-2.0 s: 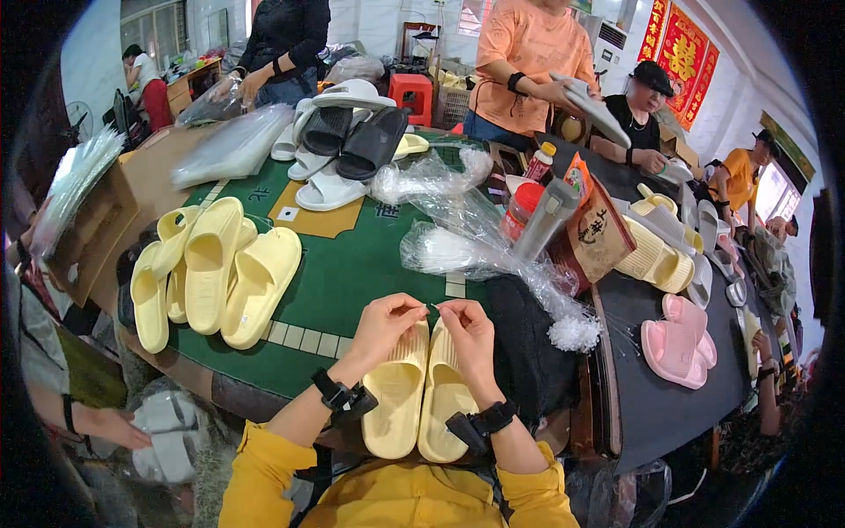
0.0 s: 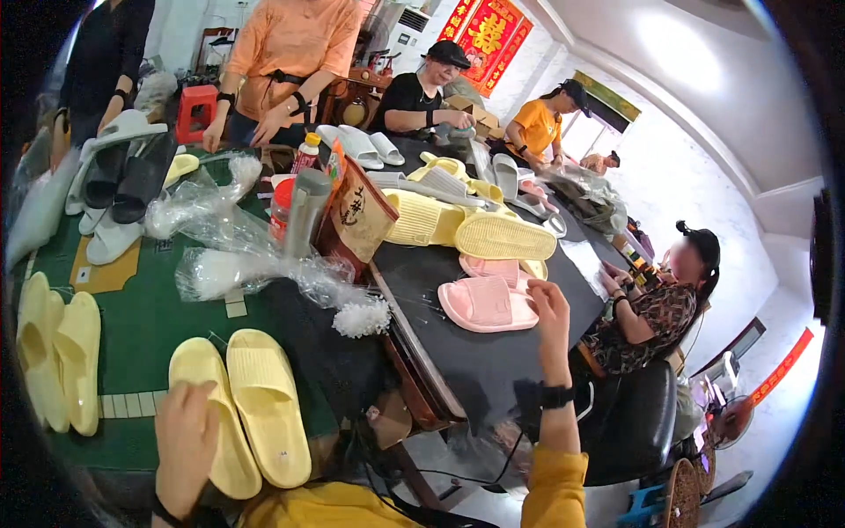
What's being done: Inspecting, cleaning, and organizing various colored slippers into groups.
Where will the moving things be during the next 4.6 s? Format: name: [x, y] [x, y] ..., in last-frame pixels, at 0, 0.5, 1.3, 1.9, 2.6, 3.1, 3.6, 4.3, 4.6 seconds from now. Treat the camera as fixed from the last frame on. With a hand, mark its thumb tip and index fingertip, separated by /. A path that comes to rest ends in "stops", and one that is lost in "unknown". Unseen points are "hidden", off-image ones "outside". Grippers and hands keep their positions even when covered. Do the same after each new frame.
pair of yellow slippers: [240, 412] [226, 420] [46, 364] hidden hidden hidden hidden hidden hidden
pair of pink slippers: [488, 293] [488, 293] [526, 300] [370, 358] [224, 393] [224, 393] [224, 393] [231, 392] [174, 360]
pair of yellow slippers: hidden hidden [462, 286] [462, 286] [462, 286] [462, 286] [486, 282] [523, 301] [478, 331]
left hand: [211, 414]/[206, 382] [252, 447]/[239, 418] [103, 407]/[56, 360] unknown
right hand: [520, 293]/[514, 287] [501, 292]/[512, 273] [541, 290]/[535, 284] [478, 402]/[454, 339] [302, 425]/[286, 401] [491, 314]/[479, 302] [527, 270]/[521, 271] [548, 308]/[547, 291] [545, 341]/[530, 318]

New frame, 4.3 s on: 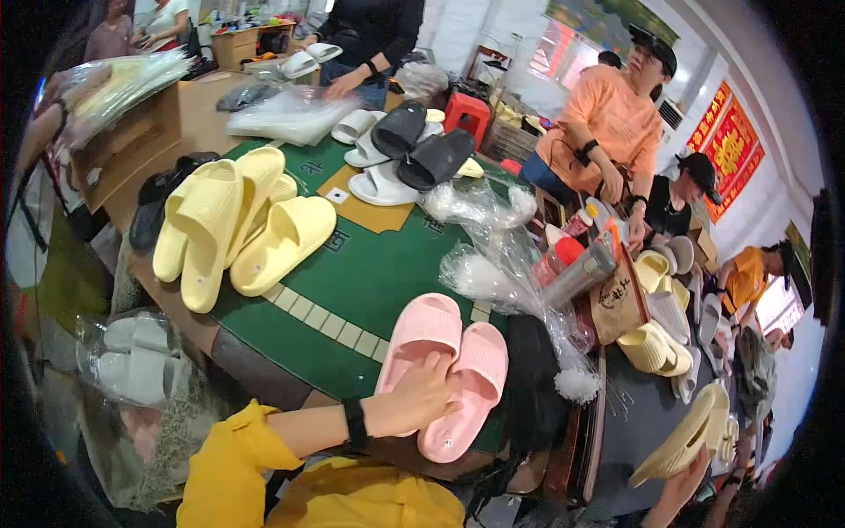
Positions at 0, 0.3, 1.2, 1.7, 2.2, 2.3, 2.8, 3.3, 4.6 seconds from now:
pair of pink slippers: [442, 374] [414, 320] [334, 195] stops
pair of yellow slippers: [687, 436] [668, 435] [443, 360] [435, 385] stops
thin plastic tag fastener: hidden hidden hidden hidden hidden hidden [614, 390] hidden [430, 449]
left hand: [456, 404]/[462, 374] [429, 326]/[421, 315] [383, 367]/[388, 320] [373, 385]/[398, 338] [369, 385]/[393, 341] [369, 385]/[392, 341] [376, 388]/[395, 342] [375, 389]/[395, 347] [381, 478]/[401, 469]
right hand: [691, 454]/[698, 441] [685, 472]/[686, 449] [476, 406]/[484, 374] [481, 432]/[487, 404] [611, 408]/[612, 404] [604, 402]/[607, 398] [627, 392]/[620, 395] [658, 475]/[649, 475] [463, 439]/[458, 429]

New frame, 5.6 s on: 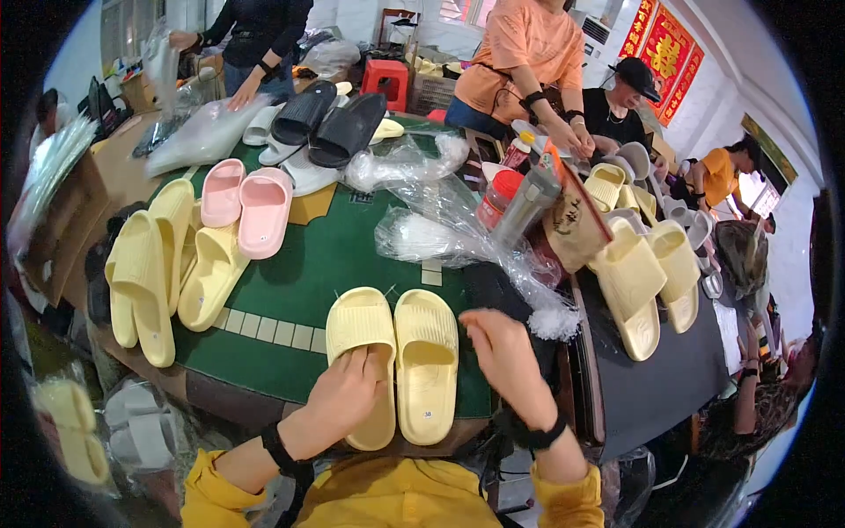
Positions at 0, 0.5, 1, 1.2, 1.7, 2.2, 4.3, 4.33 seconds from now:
pair of yellow slippers: [393, 366] [395, 366] [395, 368] [393, 365] [392, 370] [393, 369] [393, 345] [399, 339]
thin plastic tag fastener: [425, 327] [429, 284] [357, 280] [364, 285] [375, 287] [383, 282] hidden hidden
left hand: [383, 385]/[374, 357] [407, 386]/[383, 346] [410, 386]/[382, 351] [401, 386]/[388, 353] [376, 298]/[377, 285] [366, 285]/[374, 287] [423, 394]/[422, 363] [425, 394]/[424, 364]
right hand: [474, 328]/[471, 318] [444, 288]/[444, 280] [362, 292]/[364, 289] [372, 291]/[373, 292] [382, 291]/[380, 292] [396, 278]/[391, 270] [415, 280]/[421, 283] [413, 283]/[420, 287]

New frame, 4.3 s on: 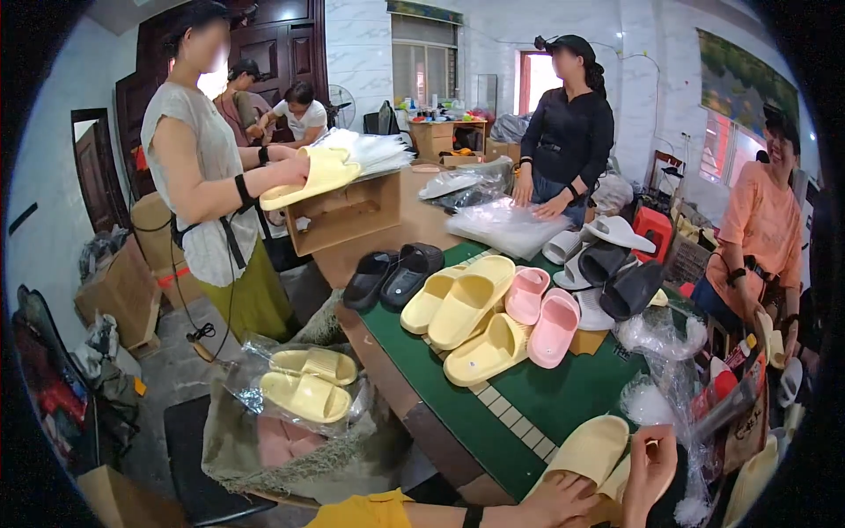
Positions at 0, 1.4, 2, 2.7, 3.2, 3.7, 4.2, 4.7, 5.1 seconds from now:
pair of yellow slippers: [601, 473] [570, 446] [528, 273] [511, 285] stops
pair of yellow slippers: hidden hidden hidden hidden hidden [595, 505] [577, 479] [594, 477] [576, 472]
left hand: [578, 522]/[596, 500] [545, 471]/[556, 455] [519, 281]/[527, 272] [508, 355]/[513, 347] [491, 435]/[499, 430] [500, 437]/[516, 423] [527, 478]/[545, 445] [553, 453]/[582, 432] [572, 516]/[594, 487]
right hand: [639, 437]/[643, 442] [693, 450]/[692, 441] outside unknown

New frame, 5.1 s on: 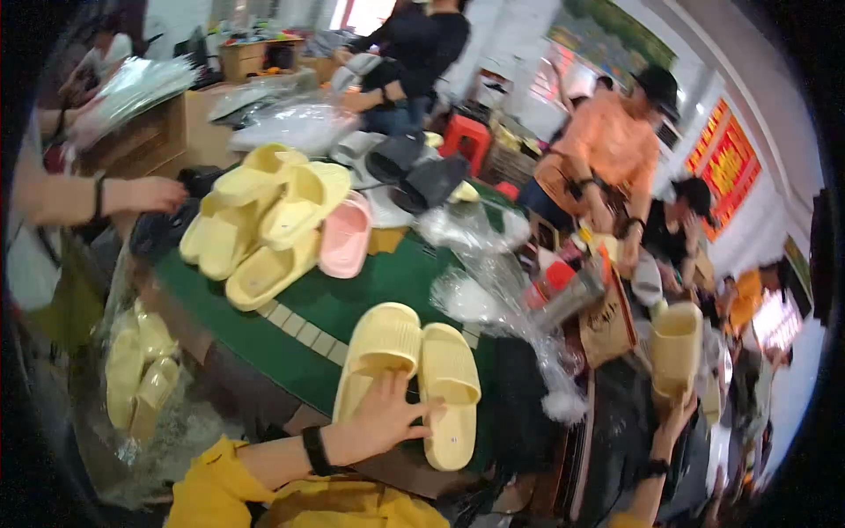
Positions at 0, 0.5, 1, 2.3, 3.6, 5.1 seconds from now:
pair of yellow slippers: [412, 383] [386, 375] [257, 297] [258, 210] [258, 231] [258, 231]
pair of yellow slippers: [676, 350] [627, 430] [465, 461] [422, 455] [377, 403] [412, 402]
left hand: [429, 431]/[440, 397] [402, 400]/[392, 385] [278, 327]/[260, 300] [263, 265]/[264, 226] [375, 384]/[360, 354] [337, 412]/[340, 376]
right hand: [684, 388]/[692, 385] [669, 443]/[685, 423] [538, 460]/[573, 411] [489, 453]/[516, 408] [429, 389]/[454, 366] [430, 451]/[459, 420]

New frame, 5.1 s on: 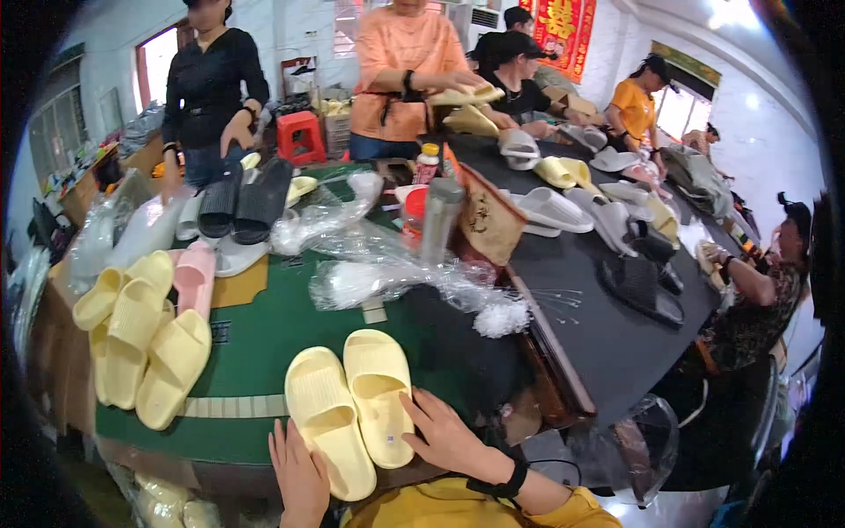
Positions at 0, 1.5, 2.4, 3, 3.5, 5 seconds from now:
thin plastic tag fastener: hidden hidden [422, 476] [477, 465] hidden hidden
left hand: [312, 455]/[290, 424] [326, 449]/[303, 419] [401, 479]/[404, 452] [375, 508]/[360, 504] [362, 468]/[353, 463] [382, 425]/[356, 406]
right hand: [408, 436]/[408, 394] [665, 289]/[664, 296] [449, 479]/[439, 471] [500, 448]/[495, 438] [410, 399]/[395, 386] [326, 350]/[328, 356]

